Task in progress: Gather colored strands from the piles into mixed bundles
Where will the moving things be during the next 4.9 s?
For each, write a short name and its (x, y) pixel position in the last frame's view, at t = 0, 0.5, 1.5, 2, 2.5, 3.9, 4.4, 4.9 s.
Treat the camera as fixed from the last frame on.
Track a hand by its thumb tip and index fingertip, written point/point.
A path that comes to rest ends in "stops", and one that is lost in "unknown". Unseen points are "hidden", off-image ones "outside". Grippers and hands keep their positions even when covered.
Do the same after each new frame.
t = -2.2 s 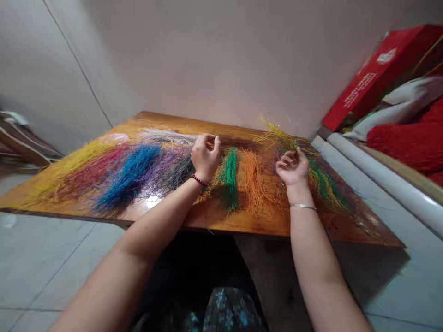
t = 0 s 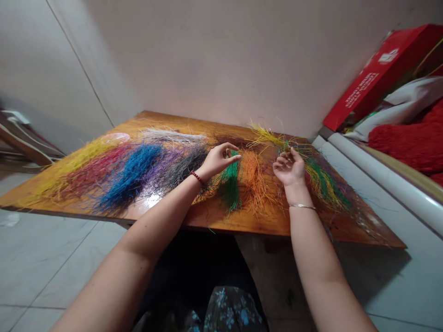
bundle of mostly yellow strands: (282, 145) (276, 144) (281, 143) (283, 143) (282, 144) (279, 145) (272, 148) (268, 153)
left hand: (241, 157)/(238, 153) (240, 154)/(239, 156) (220, 139)/(222, 144) (211, 137)/(212, 141) (201, 134)/(201, 136) (154, 140)/(145, 138) (206, 131)/(210, 129) (234, 142)/(233, 146)
right hand: (290, 148)/(291, 155) (286, 149)/(287, 155) (291, 149)/(292, 156) (292, 149)/(293, 156) (290, 149)/(292, 156) (288, 148)/(288, 156) (281, 149)/(282, 153) (275, 151)/(276, 152)

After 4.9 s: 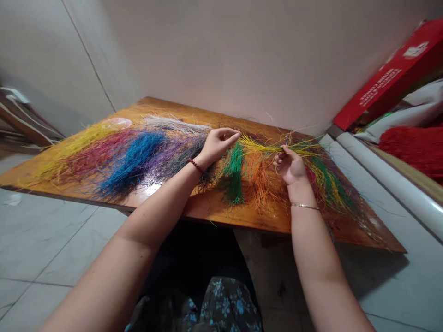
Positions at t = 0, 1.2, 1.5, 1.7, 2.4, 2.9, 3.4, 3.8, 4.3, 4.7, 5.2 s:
bundle of mostly yellow strands: (276, 149) (275, 150) (278, 149) (283, 146) (298, 141) (294, 142) (294, 141) (291, 142) (283, 145) (277, 148) (275, 148)
left hand: (241, 136)/(240, 139) (255, 160)/(246, 165) (253, 158)/(245, 162) (250, 153)/(244, 156) (230, 145)/(226, 148) (232, 148)/(226, 152) (230, 148)/(225, 152) (238, 161)/(231, 163) (242, 141)/(240, 142) (249, 152)/(249, 151) (248, 152)/(247, 152)
right hand: (284, 147)/(284, 149) (280, 148)/(279, 148) (286, 146)/(285, 147) (291, 146)/(290, 146) (305, 147)/(305, 151) (302, 146)/(303, 150) (301, 146)/(303, 150) (299, 146)/(300, 150) (291, 146)/(291, 147) (284, 147)/(283, 148) (282, 148)/(281, 148)

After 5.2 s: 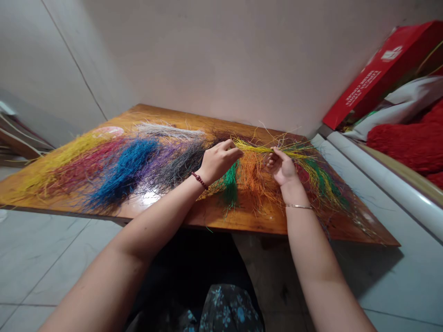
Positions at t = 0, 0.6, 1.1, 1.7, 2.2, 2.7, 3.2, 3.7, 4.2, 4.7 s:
bundle of mostly yellow strands: (267, 150) (269, 150) (264, 152) (264, 157) (264, 159) stops
left hand: (241, 156)/(240, 156) (243, 158)/(242, 158) (219, 133)/(217, 126) (232, 145)/(234, 144) (237, 152)/(235, 152) (236, 156)/(236, 155) (237, 160)/(235, 160) (238, 163)/(242, 163) (246, 166)/(240, 171) (244, 157)/(235, 163)
right hand: (274, 149)/(273, 150) (276, 148)/(275, 149) (272, 152)/(271, 152) (272, 155)/(271, 155) stops

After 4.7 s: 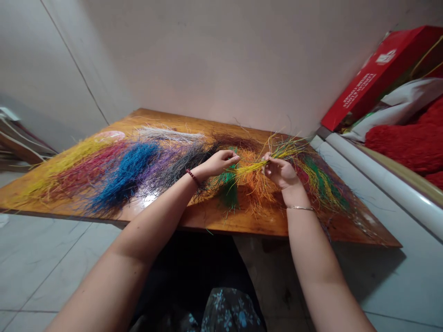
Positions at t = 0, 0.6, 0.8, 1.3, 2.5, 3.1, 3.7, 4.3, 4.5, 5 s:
bundle of mostly yellow strands: (264, 163) (268, 154) (268, 153) (278, 148) (266, 163) (271, 160) (277, 152) stops
left hand: (242, 159)/(234, 165) (228, 142)/(224, 151) (221, 137)/(219, 146) (210, 129)/(208, 142) (237, 144)/(230, 155) (226, 139)/(225, 151) (227, 159)/(220, 164) (229, 161)/(229, 161) (229, 168)/(237, 168) (229, 171)/(237, 169)
right hand: (269, 159)/(269, 158) (280, 153)/(280, 153) (281, 152)/(281, 153) (293, 150)/(293, 151) (271, 155)/(269, 156) (281, 151)/(281, 151) (291, 151)/(296, 148) stops

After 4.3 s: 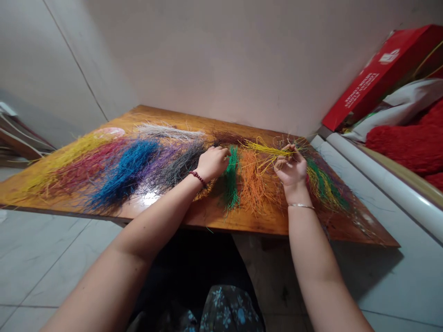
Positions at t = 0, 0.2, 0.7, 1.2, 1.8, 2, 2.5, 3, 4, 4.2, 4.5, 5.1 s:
bundle of mostly yellow strands: (278, 152) (278, 152) (277, 152) (278, 153) (273, 161) (270, 163) (267, 165) (266, 165) (267, 163) (268, 161) stops
left hand: (229, 160)/(230, 160) (230, 166)/(238, 166) (230, 169)/(237, 168) (233, 165)/(241, 164) (236, 151)/(238, 146) (240, 154)/(239, 148) (246, 164)/(248, 159) (249, 165)/(251, 161) (246, 157)/(249, 158) (236, 142)/(240, 147) (240, 146)/(238, 149) (249, 159)/(247, 160)
right hand: (291, 149)/(295, 147) (292, 149)/(295, 148) (291, 149)/(295, 147) (291, 149)/(295, 148) (282, 151)/(282, 152) (277, 152)/(278, 154) (271, 154)/(268, 154) (269, 155)/(263, 154) (271, 154)/(264, 151) (273, 153)/(267, 149) (272, 152)/(265, 150) (270, 154)/(263, 153)

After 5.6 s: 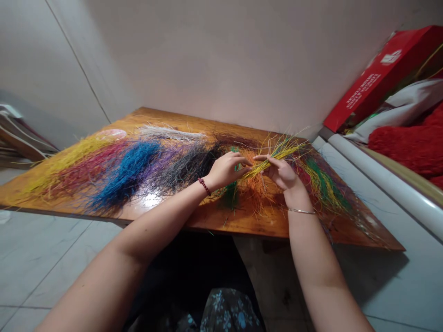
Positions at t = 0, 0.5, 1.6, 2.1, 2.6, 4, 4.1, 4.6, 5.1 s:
left hand: (251, 169)/(250, 167) (246, 161)/(244, 162) (253, 172)/(251, 170) (251, 169)/(250, 169) (251, 170)/(250, 170) (249, 163)/(245, 165) (248, 163)/(245, 165) (247, 163)/(245, 164) (252, 167)/(251, 169)

